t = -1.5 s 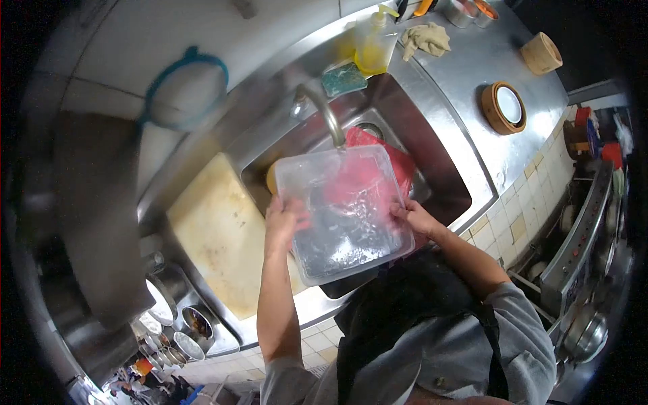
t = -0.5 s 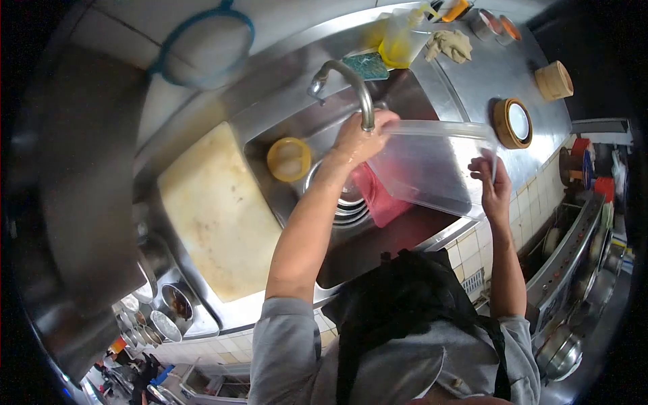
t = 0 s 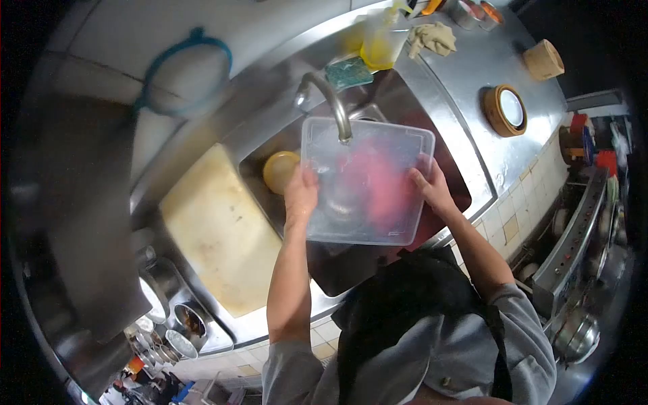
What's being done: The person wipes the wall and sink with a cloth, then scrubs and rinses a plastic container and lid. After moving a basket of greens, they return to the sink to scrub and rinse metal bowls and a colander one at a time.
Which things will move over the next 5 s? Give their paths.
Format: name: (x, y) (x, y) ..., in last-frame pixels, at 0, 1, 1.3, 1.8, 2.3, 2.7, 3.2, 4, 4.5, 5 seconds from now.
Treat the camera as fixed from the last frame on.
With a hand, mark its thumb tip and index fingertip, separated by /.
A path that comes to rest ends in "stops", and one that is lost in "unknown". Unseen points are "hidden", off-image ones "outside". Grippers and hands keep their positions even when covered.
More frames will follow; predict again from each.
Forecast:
clear plastic container: (367, 182) (363, 188) (360, 192) (358, 192) (374, 192) (401, 159) (448, 141) (364, 182) (342, 200) (365, 190)
red plastic lid: (385, 187) (385, 187) (385, 187) (385, 187) (385, 187) (385, 187) (383, 180) (318, 192) (308, 189) (362, 166)
left hand: (312, 171)/(310, 166) (323, 193)/(323, 169) (329, 190)/(323, 167) (325, 198)/(323, 164) (371, 158)/(374, 152) (323, 131)/(319, 114) (364, 185)/(352, 184) (290, 177)/(286, 166) (295, 204)/(295, 195) (352, 171)/(348, 162)
right hand: (412, 170)/(417, 155) (329, 193)/(317, 184) (334, 192)/(324, 178) (336, 187)/(325, 177) (401, 159)/(391, 133) (458, 165)/(450, 144) (508, 175)/(509, 161) (425, 189)/(419, 185) (398, 198)/(399, 186) (322, 148)/(318, 149)

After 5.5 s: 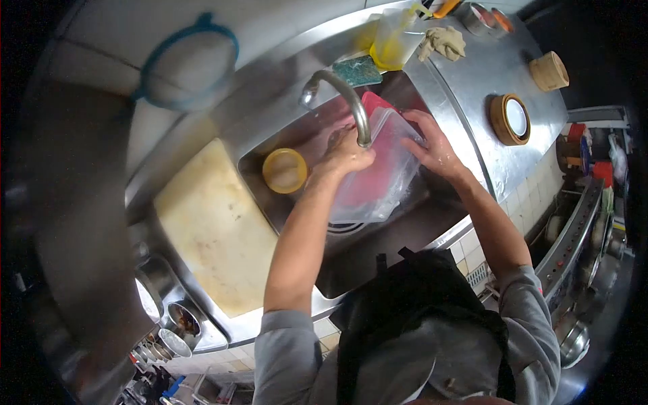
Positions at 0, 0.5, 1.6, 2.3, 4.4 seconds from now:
clear plastic container: (377, 174) (362, 194) (386, 174) (401, 171) (570, 261)
red plastic lid: (370, 157) (361, 179) (390, 160) (406, 162) (573, 259)
left hand: (370, 150)/(368, 138) (345, 182)/(346, 161) (309, 159)/(309, 154) (347, 157)/(339, 143) (564, 191)/(559, 184)
right hand: (405, 143)/(406, 117) (384, 177)/(379, 163) (447, 151)/(439, 152) (448, 174)/(443, 170) (566, 285)/(572, 281)

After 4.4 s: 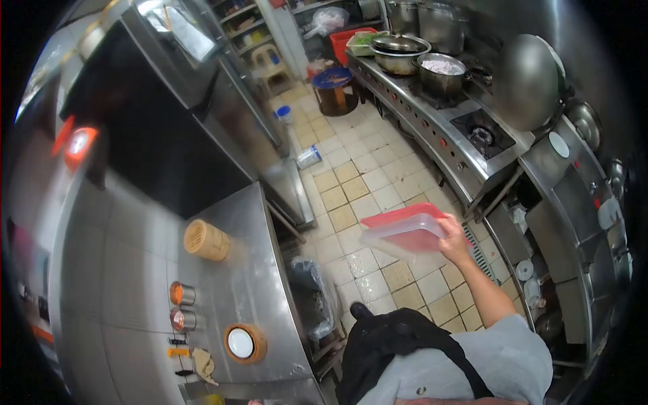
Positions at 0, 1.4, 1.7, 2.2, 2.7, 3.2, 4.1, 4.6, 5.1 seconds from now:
clear plastic container: (405, 239) (345, 91) (304, 80) (293, 58) (290, 49) (295, 43) (328, 12) (350, 5) (370, 11)
red plastic lid: (405, 223) (342, 88) (306, 78) (295, 57) (287, 45) (290, 40) (326, 8) (349, 2) (371, 8)
left hand: (253, 392)/(250, 391) (311, 110)/(298, 99) (293, 89)/(284, 79) (282, 65)/(281, 59) (280, 46)/(278, 48) (285, 39)/(284, 41) (317, 12)/(316, 13) (341, 4)/(340, 4) (364, 11)/(366, 8)
right hand: (445, 232)/(441, 217) (354, 90)/(348, 84) (306, 72)/(301, 69) (297, 51)/(296, 47) (339, 43)/(339, 42) (344, 36)/(344, 36) (351, 30)/(351, 30) (357, 30)/(358, 29) (359, 33)/(359, 32)

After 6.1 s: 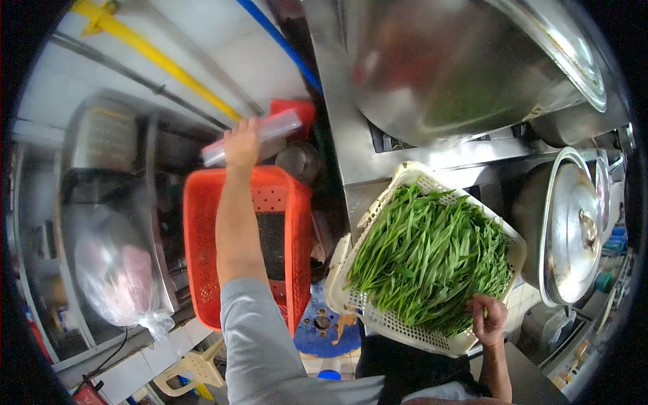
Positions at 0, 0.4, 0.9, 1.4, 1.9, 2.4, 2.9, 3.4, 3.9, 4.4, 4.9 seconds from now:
clear plastic container: (257, 140) (259, 153) (274, 151) (267, 161) (267, 161) hidden hidden hidden hidden hidden hidden
red plastic lid: (253, 132) (267, 137) (288, 148) (294, 159) (294, 159) (294, 159) hidden hidden hidden hidden hidden
left hand: (257, 139)/(252, 125) (266, 154)/(256, 141) (261, 157)/(256, 153) (260, 133)/(253, 127) (270, 301)/(256, 287) (449, 393)/(460, 392) (553, 400)/(560, 395) (583, 355)/(587, 353) unknown
right hand: (480, 302)/(476, 298) (477, 297)/(476, 293) (479, 300)/(478, 295) (481, 299)/(481, 294) (509, 325)/(509, 312) (518, 353)/(518, 350) (537, 383)/(536, 382) (558, 362)/(563, 356) (586, 339)/(585, 337) (588, 332)/(587, 330) (614, 282)/(613, 281)

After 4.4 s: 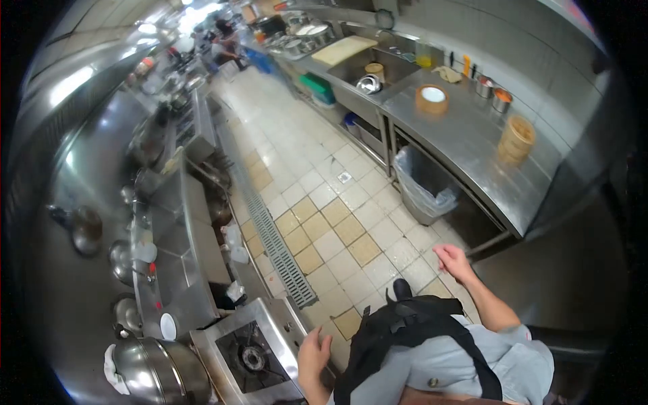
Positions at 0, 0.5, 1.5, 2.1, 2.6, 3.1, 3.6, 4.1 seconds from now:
left hand: (332, 338)/(323, 328) (283, 278)/(278, 278) (289, 121)/(288, 125) (281, 137)/(282, 138) (287, 74)/(288, 75) (311, 63)/(311, 68) (364, 48)/(366, 54) (387, 52)/(389, 59)
right hand: (437, 249)/(432, 252) (310, 188)/(311, 186) (358, 96)/(356, 98) (355, 81)/(359, 83) (370, 95)/(382, 93) (392, 77)/(404, 74) (382, 70)/(388, 72) (395, 55)/(400, 48)

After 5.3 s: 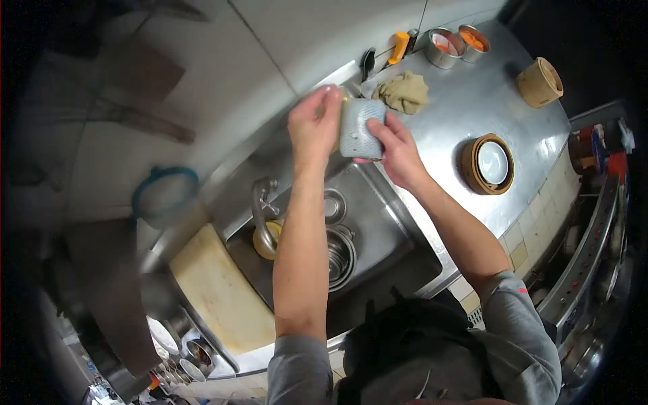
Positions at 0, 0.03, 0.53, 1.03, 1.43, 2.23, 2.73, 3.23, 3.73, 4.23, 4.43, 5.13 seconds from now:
green and grey sponge: (361, 129) (360, 126) (359, 118) (394, 145) (417, 244) (330, 262) (329, 272) (339, 272) (366, 254) (343, 263) (333, 266) (401, 251)
small steel bowl: (324, 263) (324, 263) (324, 263) (324, 263) (320, 265) (327, 263) (327, 266) (337, 264) (357, 258) (341, 283) (337, 290) (378, 262)
left hand: (335, 90)/(331, 87) (336, 91)/(333, 88) (321, 88)/(326, 86) (361, 227)/(345, 212) (308, 264)/(290, 259) (312, 282)/(300, 268) (307, 277)/(318, 266) (310, 294)/(316, 270) (356, 305)/(352, 295) (354, 307)/(330, 281) (321, 283)/(313, 268) (355, 265)/(348, 263)
right hand: (372, 120)/(364, 111) (370, 117)/(362, 110) (368, 107)/(358, 102) (405, 140)/(391, 136) (423, 230)/(408, 229) (334, 274)/(326, 258) (339, 282)/(326, 278) (330, 287)/(328, 253) (350, 244)/(344, 234) (345, 267)/(346, 255) (339, 279)/(345, 265) (395, 257)/(401, 249)

